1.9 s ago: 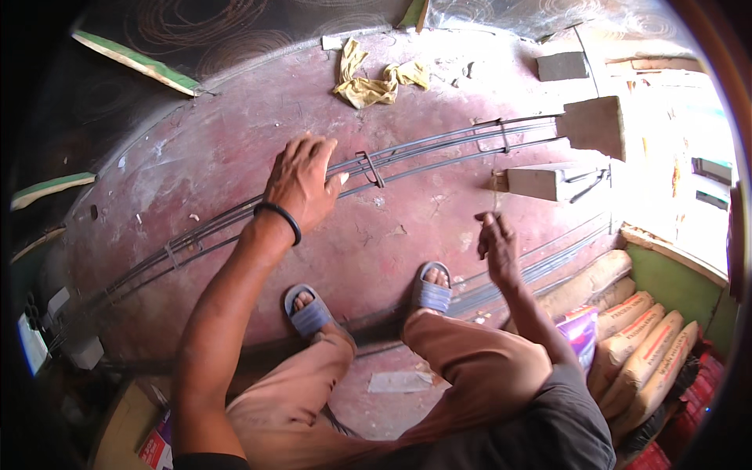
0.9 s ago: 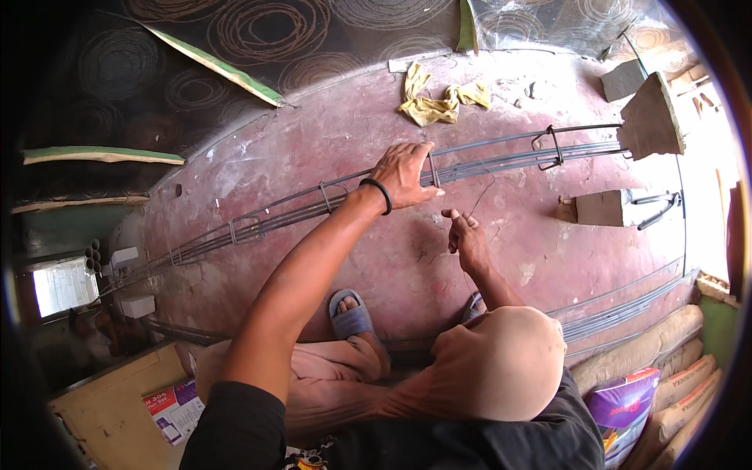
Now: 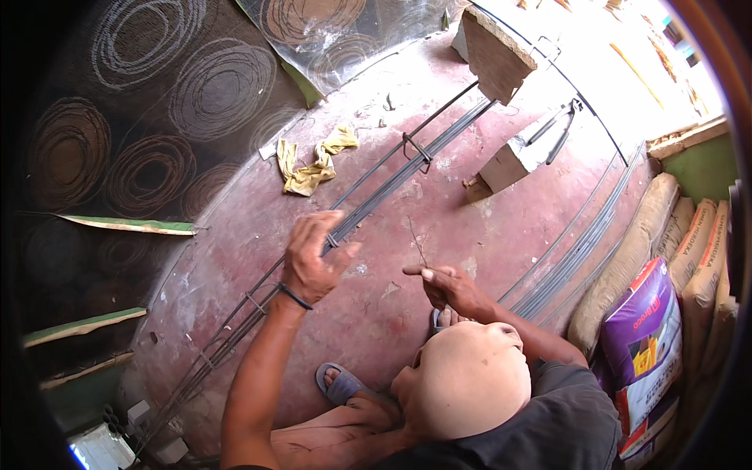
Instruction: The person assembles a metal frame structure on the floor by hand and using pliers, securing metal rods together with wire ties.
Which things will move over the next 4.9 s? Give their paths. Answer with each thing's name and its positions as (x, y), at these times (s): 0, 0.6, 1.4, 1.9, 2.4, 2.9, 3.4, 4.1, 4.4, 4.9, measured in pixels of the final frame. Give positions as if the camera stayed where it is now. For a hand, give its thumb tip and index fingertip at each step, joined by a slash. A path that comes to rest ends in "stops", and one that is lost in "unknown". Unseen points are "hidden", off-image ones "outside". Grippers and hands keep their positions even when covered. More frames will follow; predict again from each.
thin tie wire: (417, 243) (390, 241) (121, 314) (132, 387) (115, 374) (137, 348) (124, 325) (131, 363) (147, 303) (144, 333)
left hand: (360, 252)/(335, 202) (355, 196)/(379, 202) unknown
right hand: (423, 271)/(408, 274) (425, 267)/(401, 254) (88, 321)/(91, 308) (153, 313)/(166, 313) (120, 329)/(130, 334) (156, 307)/(171, 315) (111, 267)/(113, 264) (134, 341)/(146, 344) (168, 249)/(152, 262) (143, 333)/(154, 331)

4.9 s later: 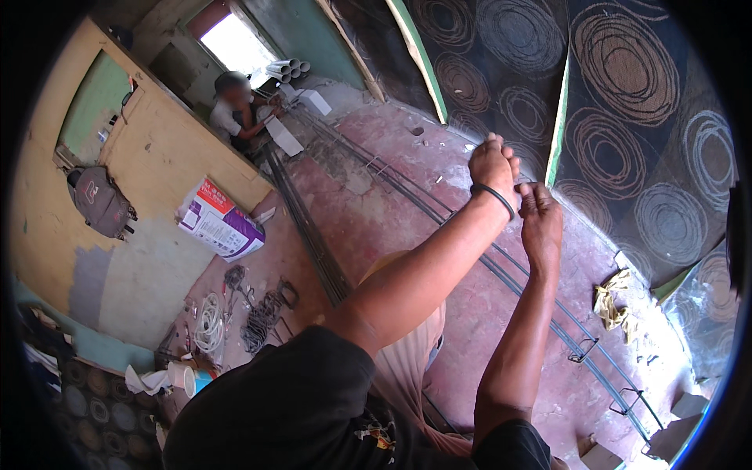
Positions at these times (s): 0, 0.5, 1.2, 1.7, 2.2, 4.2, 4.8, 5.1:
thin tie wire: (515, 179) (517, 175) (538, 197) (507, 168) (548, 197) (543, 169) (551, 205) (561, 224)
left hand: (484, 132)/(501, 137) (491, 116)/(507, 122) (517, 153)/(530, 159) (481, 123)/(499, 131) (532, 168)/(542, 172) (493, 102)/(515, 108) (530, 157)/(543, 167) (546, 174)/(558, 180)
right hand: (523, 184)/(519, 192) (533, 185)/(524, 181) (574, 203)/(570, 198) (515, 178)/(510, 170) (578, 217)/(573, 206) (561, 198)/(544, 194) (604, 222)/(595, 207) (610, 235)/(600, 233)

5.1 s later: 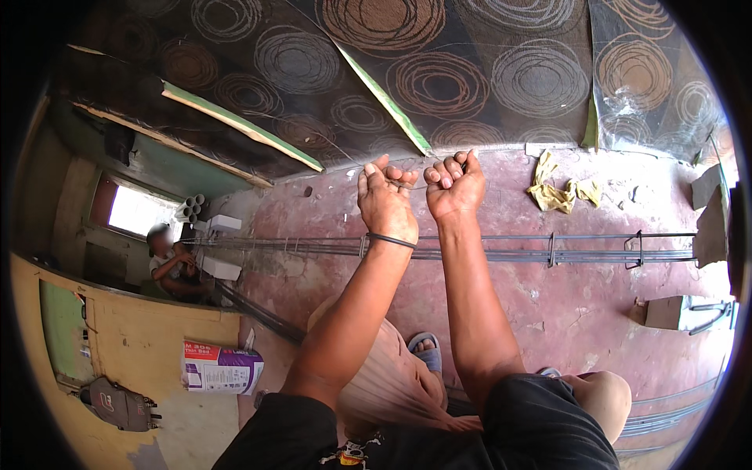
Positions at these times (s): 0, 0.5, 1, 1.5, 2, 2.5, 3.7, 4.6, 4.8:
thin tie wire: (417, 186) (345, 153) (399, 177) (426, 181) (363, 148) (366, 191) hidden (385, 199) (385, 185)
left hand: (366, 164)/(384, 157) (353, 153)/(371, 148) (347, 159)/(360, 151) (380, 168)/(395, 161) (365, 152)/(379, 145) (297, 139)/(310, 132) (290, 143)/(296, 140) (344, 137)/(348, 127) (334, 125)/(334, 119)
right hand: (474, 150)/(460, 159) (403, 161)/(397, 168) (423, 160)/(414, 172) (490, 155)/(471, 171) (411, 165)/(403, 179) (396, 198)/(395, 208) (381, 195)/(370, 211) (399, 210)/(399, 215) (417, 185)/(400, 179)

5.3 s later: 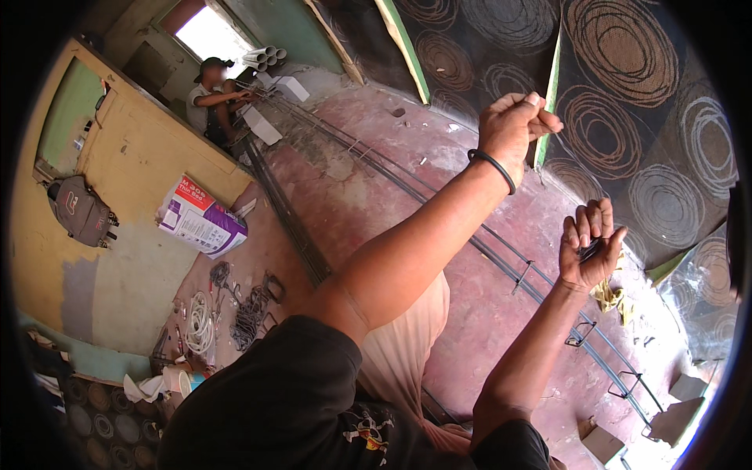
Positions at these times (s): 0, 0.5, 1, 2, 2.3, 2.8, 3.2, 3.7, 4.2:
thin tie wire: (578, 162) (562, 150) (551, 140) (578, 145) (567, 102) (634, 117) (621, 209) (597, 279) (599, 275)
small dark metal tying tool: (590, 249) (560, 246) (552, 241) (562, 243) (603, 235) (669, 220) hidden hidden hidden
rectangular steel stirrup: (363, 154) (363, 154) (363, 154) (363, 154) (363, 154) (363, 154) (363, 154) (367, 167) (389, 171)
left hand: (537, 93)/(543, 103) (547, 96)/(546, 98) (523, 84)/(522, 82) (564, 106)/(556, 88) (533, 54)/(536, 56) (581, 76)/(596, 91) (389, 136)/(393, 133) (371, 172)/(372, 172) (385, 183)/(386, 184)
right hand: (618, 217)/(603, 198) (583, 194)/(572, 184) (573, 185)/(564, 177) (593, 181)/(585, 172) (605, 138)/(599, 128) (672, 140)/(659, 132) (649, 209)/(644, 211) (617, 292)/(614, 295) (618, 288)/(614, 290)

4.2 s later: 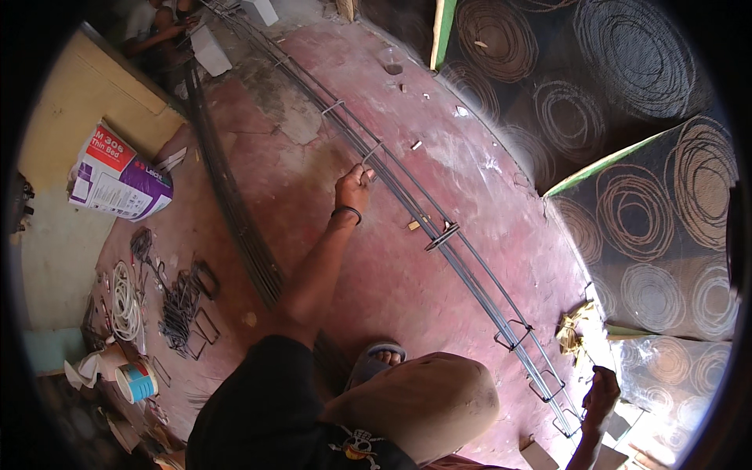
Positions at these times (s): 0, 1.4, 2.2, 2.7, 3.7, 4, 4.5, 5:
thin tie wire: (586, 352) hidden (592, 289) (583, 345) (569, 395) (559, 402) (547, 392) (551, 396)
rectangular steel stirrup: (371, 154) (457, 247) stops
rectangular steel stirrup: (333, 107) (317, 95) (397, 177) stops
left hand: (366, 173)/(367, 174) (328, 91)/(319, 97) (583, 260)/(583, 261) (619, 363)/(617, 343) (528, 402)/(526, 396) (526, 400)/(526, 395) (519, 398)/(523, 393) (530, 407)/(535, 406)
right hand: (599, 373)/(595, 370) (587, 356)/(583, 354) (636, 311)/(628, 300) (650, 420)/(654, 407) (600, 420)/(602, 413) (583, 422)/(584, 416) (574, 397)/(572, 393) (574, 396)/(574, 392)

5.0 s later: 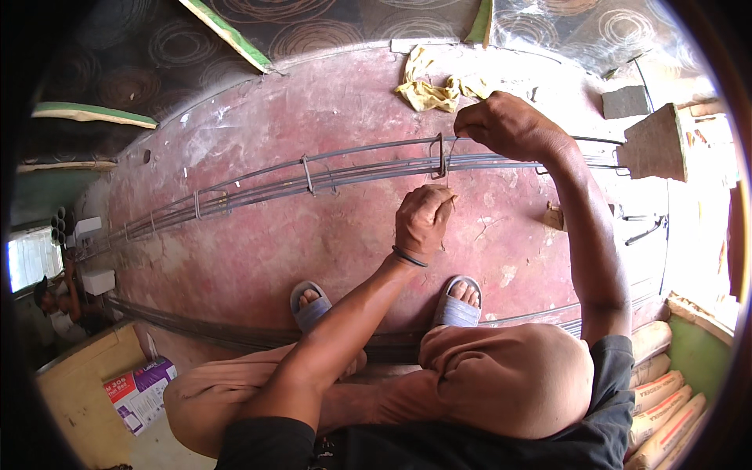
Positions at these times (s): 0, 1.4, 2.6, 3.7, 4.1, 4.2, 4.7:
thin tie wire: (448, 164) (449, 169) (444, 191) (440, 170) (438, 174) (449, 172) (453, 173)
left hand: (451, 199)/(450, 194) (446, 195)/(453, 191) (440, 161)/(433, 163) (431, 162)/(425, 165) (429, 164)/(422, 165) (434, 166)/(427, 165) (449, 193)/(454, 189)
right hand: (470, 130)/(467, 128) (468, 143)/(468, 140) (450, 217)/(447, 213) (441, 180)/(446, 181) (444, 182)/(451, 179) (456, 184)/(463, 180) (471, 165)/(469, 161)

